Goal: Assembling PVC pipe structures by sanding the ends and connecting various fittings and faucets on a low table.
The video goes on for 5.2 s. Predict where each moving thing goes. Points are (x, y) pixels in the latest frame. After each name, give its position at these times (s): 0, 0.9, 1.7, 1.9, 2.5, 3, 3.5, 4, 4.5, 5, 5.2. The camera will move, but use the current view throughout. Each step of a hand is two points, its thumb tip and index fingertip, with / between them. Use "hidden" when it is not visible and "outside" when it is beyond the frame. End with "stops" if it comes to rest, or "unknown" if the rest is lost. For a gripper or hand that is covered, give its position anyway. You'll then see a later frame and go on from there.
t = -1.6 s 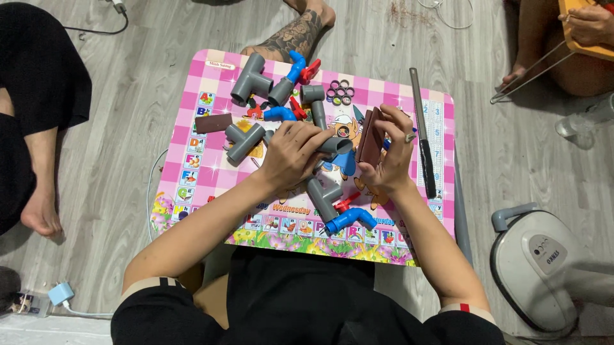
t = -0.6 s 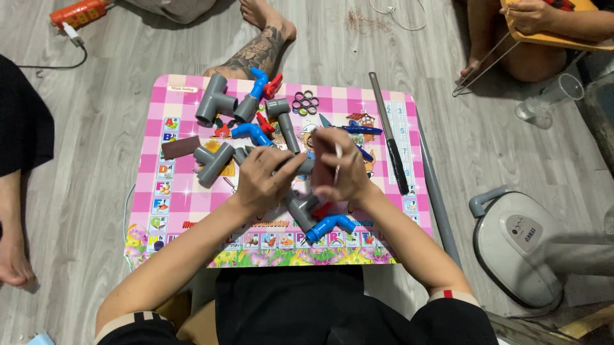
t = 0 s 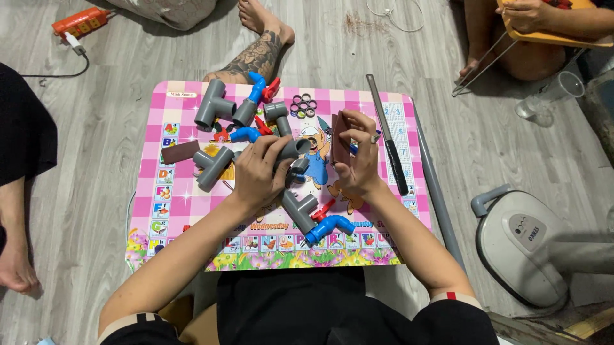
folded brown sandpaper: (340, 140) (318, 157) (334, 143) (353, 134) (315, 165) (313, 159) (313, 159) (313, 153) (300, 174) (316, 155) (306, 163)
gray PVC pipe fitting: (283, 152) (287, 165) (292, 159) (287, 153) (288, 160) (282, 158) (281, 157) (281, 160) stops
left hand: (290, 157)/(289, 136) (301, 172)/(303, 147) (299, 166)/(300, 139) (293, 156)/(293, 132) (301, 164)/(301, 140) (295, 160)/(295, 137) (287, 156)/(291, 137) (287, 158)/(296, 141) stops
right hand: (339, 169)/(342, 137) (296, 193)/(309, 161) (316, 170)/(330, 137) (340, 163)/(362, 129) (298, 192)/(316, 164) (298, 185)/(316, 159) (301, 188)/(314, 161) (297, 183)/(311, 154) (290, 198)/(297, 174) (299, 184)/(310, 154) (293, 187)/(303, 162)

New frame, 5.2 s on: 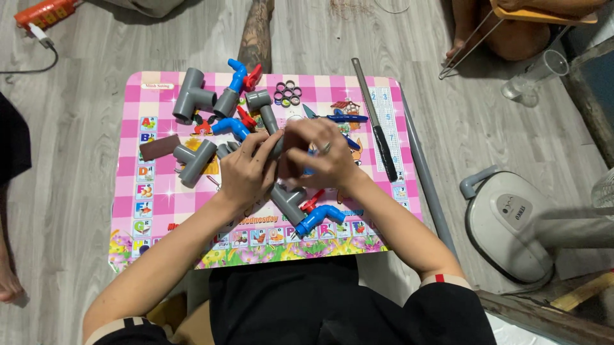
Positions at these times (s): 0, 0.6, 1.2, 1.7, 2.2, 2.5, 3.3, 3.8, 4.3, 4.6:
folded brown sandpaper: (291, 153) (296, 138) (300, 130) (297, 144) (301, 145) (298, 150) (289, 157) stops
right hand: (279, 179)/(287, 153) (281, 172)/(292, 142) (283, 157)/(298, 126) (282, 172)/(294, 140) (285, 173)/(298, 136) (285, 181)/(295, 144) (281, 184)/(293, 154) stops

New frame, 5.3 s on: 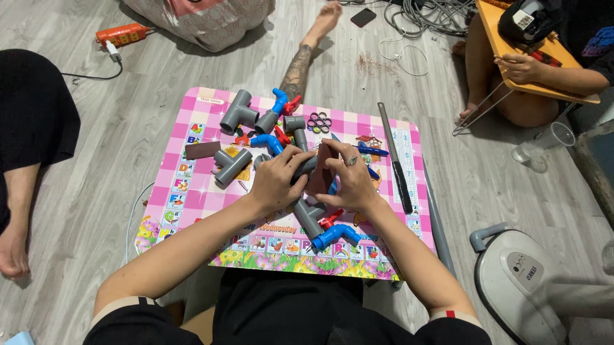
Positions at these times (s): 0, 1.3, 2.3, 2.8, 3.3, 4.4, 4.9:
folded brown sandpaper: (321, 170) (323, 168) (331, 166) (329, 165) (330, 166) (336, 156) (334, 156)
left hand: (306, 172)/(314, 155) (307, 172)/(318, 148) (310, 168)/(326, 152) (308, 166)/(326, 151) (310, 166)/(326, 152) (307, 169)/(310, 141) (306, 166)/(315, 150)
right hand: (311, 192)/(326, 167) (311, 192)/(328, 166) (313, 191)/(331, 162) (314, 188)/(329, 162) (313, 188)/(329, 161) (319, 176)/(339, 152) (317, 177)/(337, 152)

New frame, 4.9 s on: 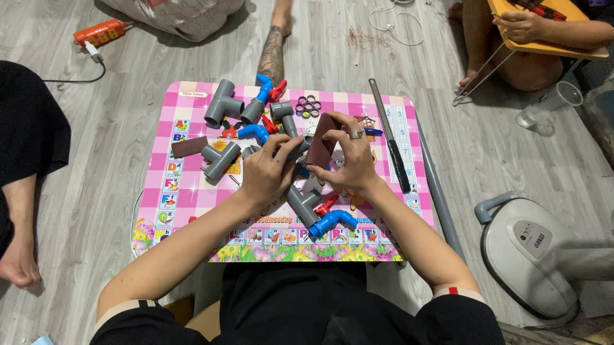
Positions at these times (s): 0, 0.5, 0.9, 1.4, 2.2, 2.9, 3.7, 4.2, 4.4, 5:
folded brown sandpaper: (321, 142) (320, 143) (313, 156) (312, 156) (313, 156) (311, 155) (314, 151) (313, 151) (311, 160) (331, 135)
right hand: (306, 165)/(324, 137) (305, 166)/(322, 139) (302, 184)/(314, 154) (301, 182)/(313, 154) (301, 182)/(313, 154) (301, 177)/(313, 152) (302, 174)/(316, 149) (303, 173)/(317, 151) (300, 183)/(314, 156) (313, 158)/(334, 132)

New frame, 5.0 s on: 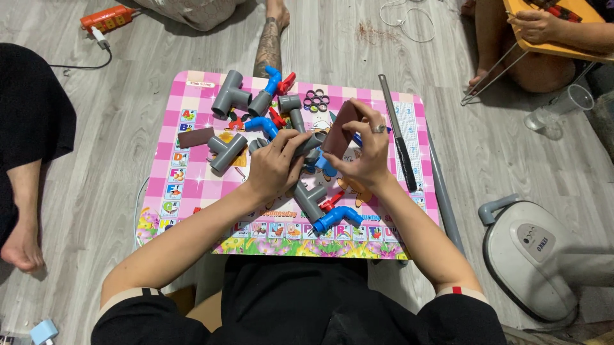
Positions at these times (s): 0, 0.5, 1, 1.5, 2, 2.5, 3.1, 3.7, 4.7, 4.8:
folded brown sandpaper: (341, 130) (329, 141) (322, 148) (322, 148) (323, 147) (323, 147) (322, 148) (323, 148) (320, 150) (325, 142)
right hand: (321, 153)/(344, 127) (312, 166)/(333, 138) (308, 173)/(327, 145) (309, 174)/(326, 146) (309, 174)/(326, 147) (309, 174)/(326, 146) (309, 174)/(326, 146) (310, 175)/(326, 146) (308, 177)/(323, 147) (312, 170)/(329, 140)

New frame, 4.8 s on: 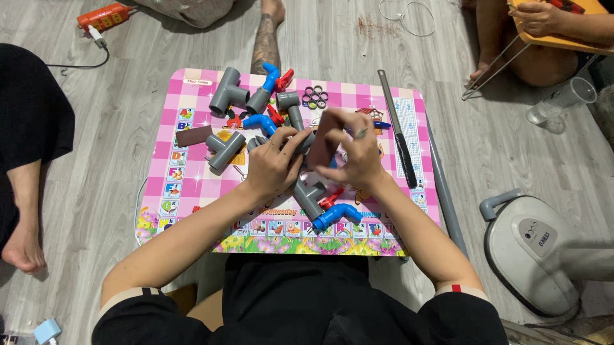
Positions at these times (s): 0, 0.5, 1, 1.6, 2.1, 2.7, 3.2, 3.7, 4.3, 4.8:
folded brown sandpaper: (323, 140) (329, 133) (330, 128) (316, 149) (326, 137) (324, 140) (316, 148) (317, 148) (319, 143) (319, 143)
right hand: (310, 168)/(326, 137) (313, 162)/(330, 130) (321, 155)/(333, 126) (305, 180)/(317, 144) (314, 164)/(329, 131) (310, 169)/(326, 133) (304, 176)/(318, 142) (305, 175)/(319, 142) (305, 172)/(321, 138) (306, 170)/(321, 138)

